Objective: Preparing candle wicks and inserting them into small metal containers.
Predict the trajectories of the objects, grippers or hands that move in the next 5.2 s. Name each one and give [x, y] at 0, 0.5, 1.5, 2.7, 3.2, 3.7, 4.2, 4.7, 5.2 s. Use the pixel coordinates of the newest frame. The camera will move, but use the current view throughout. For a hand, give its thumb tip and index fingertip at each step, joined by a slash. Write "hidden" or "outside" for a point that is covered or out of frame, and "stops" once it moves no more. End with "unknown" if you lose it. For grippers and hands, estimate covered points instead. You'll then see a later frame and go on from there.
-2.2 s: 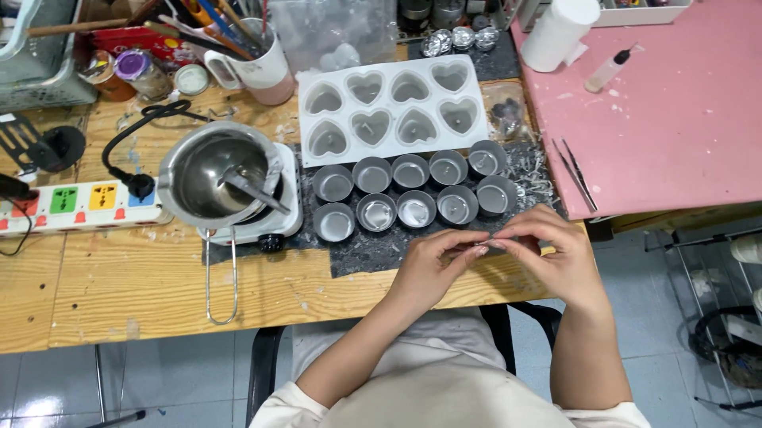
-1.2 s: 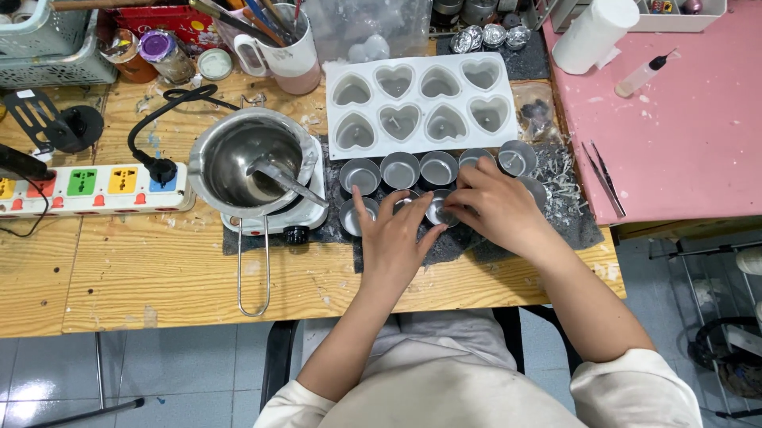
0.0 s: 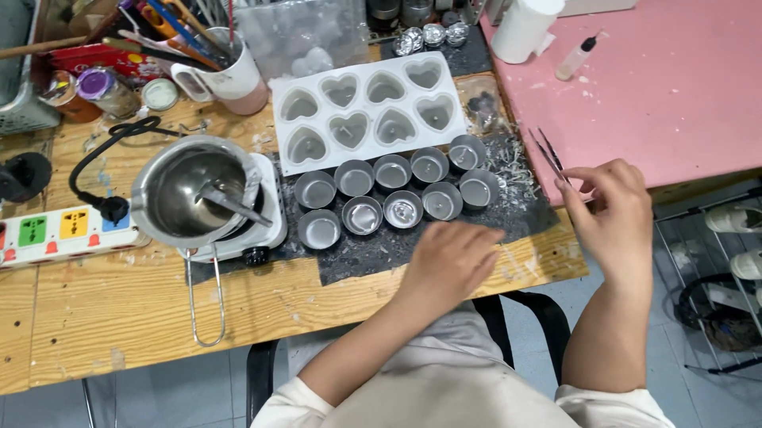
short candle wick with metal tab: hidden hidden [531, 185] [530, 182] [530, 177] [530, 180] [502, 171] [505, 166] [477, 175]
left hand: [497, 258]/[498, 237] [514, 237]/[517, 204] [528, 200]/[521, 185] [518, 183]/[522, 170] [520, 182]/[524, 166] [517, 189]/[521, 175] [490, 182]/[495, 170] [467, 175]/[468, 153] [475, 201]/[466, 164]
right hand: [561, 185]/[566, 177] [532, 204]/[536, 197] [532, 198]/[537, 190] [532, 195]/[540, 183] [534, 189]/[540, 174] [536, 188]/[541, 178] [516, 181]/[517, 168] [515, 176]/[516, 162] [485, 184]/[484, 172]

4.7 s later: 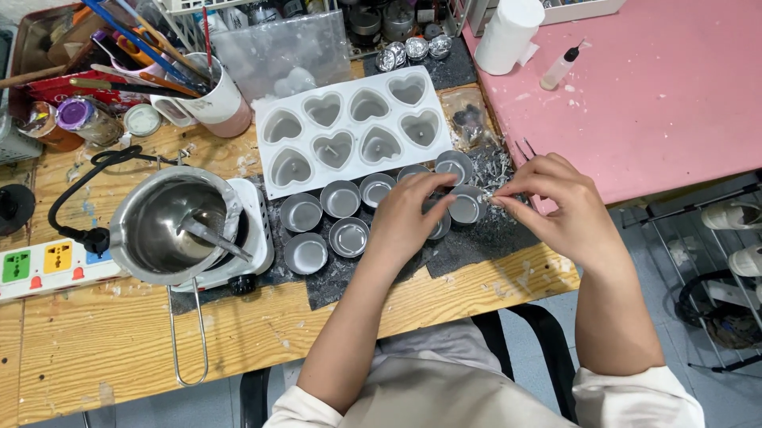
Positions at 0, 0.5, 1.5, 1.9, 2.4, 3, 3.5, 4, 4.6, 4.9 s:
short candle wick with metal tab: [488, 197] [464, 201] [463, 203] stops
short candle wick with metal tab: hidden hidden hidden hidden hidden [518, 205] [521, 226] [438, 246] [369, 205] [357, 201]
left hand: [453, 201]/[453, 179] [463, 225]/[453, 188] [467, 225]/[456, 190] [468, 226]/[457, 190] [471, 222]/[462, 188] [503, 256]/[504, 225] [510, 254]/[493, 215] [429, 262]/[433, 243] [374, 216]/[369, 192] [364, 212]/[361, 189]
right hand: [500, 205]/[501, 191] [473, 207]/[471, 195] [473, 209]/[471, 198] [471, 209]/[471, 198] [549, 175]/[550, 172] [524, 209]/[528, 204] [529, 230]/[531, 223] [451, 247]/[450, 238] [376, 205]/[374, 193] [364, 202]/[361, 187]

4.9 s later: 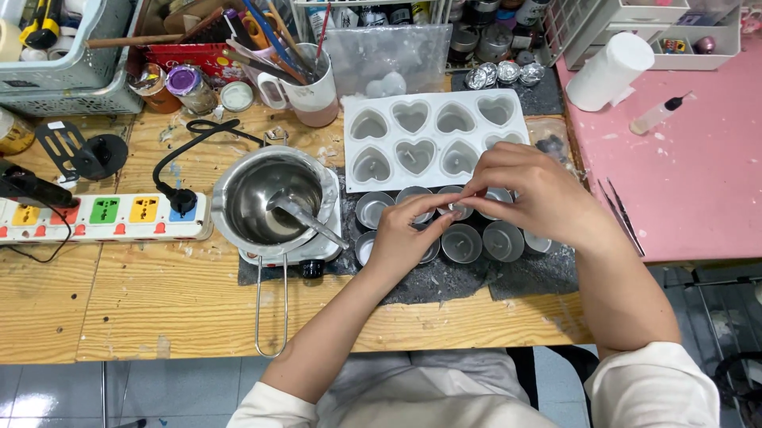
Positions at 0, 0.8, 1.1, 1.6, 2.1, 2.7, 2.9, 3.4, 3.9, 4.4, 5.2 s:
left hand: [454, 218]/[456, 196] [437, 222]/[435, 209] [436, 223]/[435, 212] [438, 224]/[435, 212] [438, 225]/[436, 213] [459, 224]/[462, 196] [514, 248]/[517, 219] [563, 229]/[565, 216] [555, 217]/[552, 210] [565, 221]/[547, 223] [598, 250]/[592, 223]
right hand: [468, 208]/[469, 193] [455, 200]/[455, 192] [455, 202]/[454, 195] [454, 203]/[453, 196] [453, 204]/[453, 198] [612, 184]/[616, 161] [635, 205]/[637, 188] [587, 227]/[587, 205] [574, 223]/[579, 216] [580, 235]/[582, 215] [609, 242]/[615, 236]

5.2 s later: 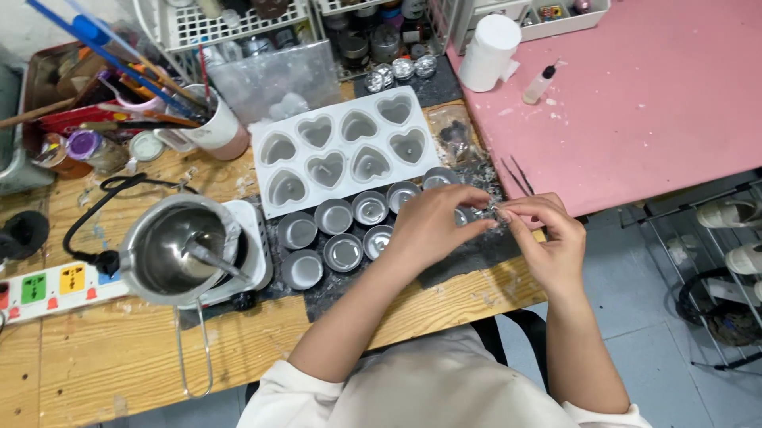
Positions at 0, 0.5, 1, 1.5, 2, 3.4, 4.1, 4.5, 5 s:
short candle wick with metal tab: [493, 210] [430, 230] [386, 239] [363, 239] [353, 240] [334, 235] [330, 219] stops
left hand: [493, 226]/[486, 201] [424, 244]/[428, 226] [382, 255]/[386, 236] [364, 255]/[365, 231] [358, 250]/[359, 236] [350, 250]/[342, 209] [335, 240]/[319, 210] [338, 242]/[314, 210] [340, 242]/[314, 209]
right hand: [505, 216]/[506, 209] [444, 231]/[444, 223] [399, 247]/[396, 235] [377, 249]/[373, 236] [362, 242]/[358, 231] [350, 240]/[346, 229] [337, 224]/[334, 214] stops

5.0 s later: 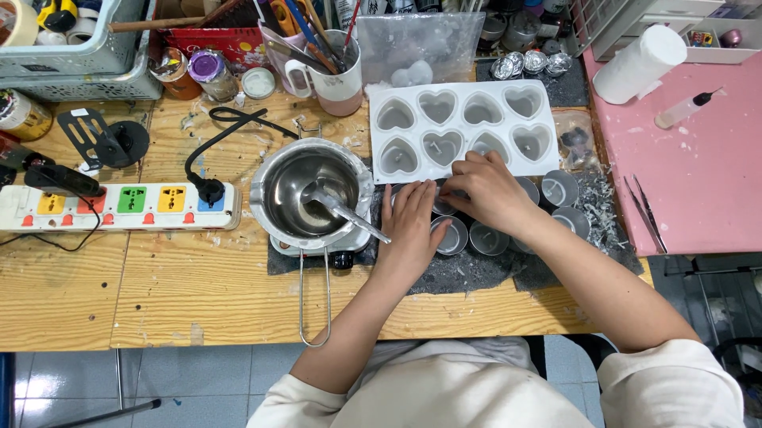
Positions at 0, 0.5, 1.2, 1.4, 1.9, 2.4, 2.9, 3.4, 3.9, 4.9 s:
short candle wick with metal tab: hidden hidden hidden hidden [603, 201] [624, 216] [633, 225] [615, 245] [519, 256] [484, 258]
left hand: [447, 223]/[429, 183] [453, 221]/[440, 183] [591, 257]/[596, 235] [598, 218]/[600, 202] [585, 203]/[596, 199] [613, 211]/[618, 206] [614, 212]/[614, 205] [594, 228]/[586, 223] [491, 258]/[489, 247] [466, 268]/[478, 255]
right hand: [449, 206]/[448, 196] [493, 198]/[495, 188] [631, 216]/[628, 205] [606, 206]/[612, 195] [611, 212]/[618, 204] [620, 223]/[635, 219] [633, 232]/[657, 222] [621, 258]/[630, 240] [527, 270]/[530, 256] [492, 267]/[489, 253]

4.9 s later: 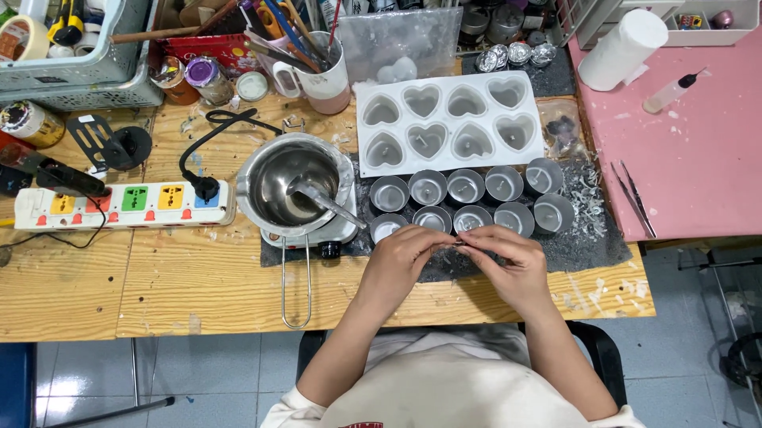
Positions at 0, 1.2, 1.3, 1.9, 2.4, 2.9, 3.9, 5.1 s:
short candle wick with metal tab: [457, 240] [457, 242] [457, 242] [455, 234] [433, 220] [428, 223] stops
left hand: [439, 250]/[450, 237] [450, 252]/[453, 239] [452, 251]/[451, 239] [450, 241]/[451, 228] [433, 246]/[418, 213] [431, 245]/[413, 210] [429, 248]/[413, 209] [448, 276]/[444, 263]
right hand: [467, 250]/[463, 236] [461, 252]/[464, 243] [461, 250]/[466, 241] [460, 241]/[464, 227] [442, 227]/[440, 215] [433, 230]/[430, 218] [428, 235]/[426, 226] [453, 264]/[457, 257]

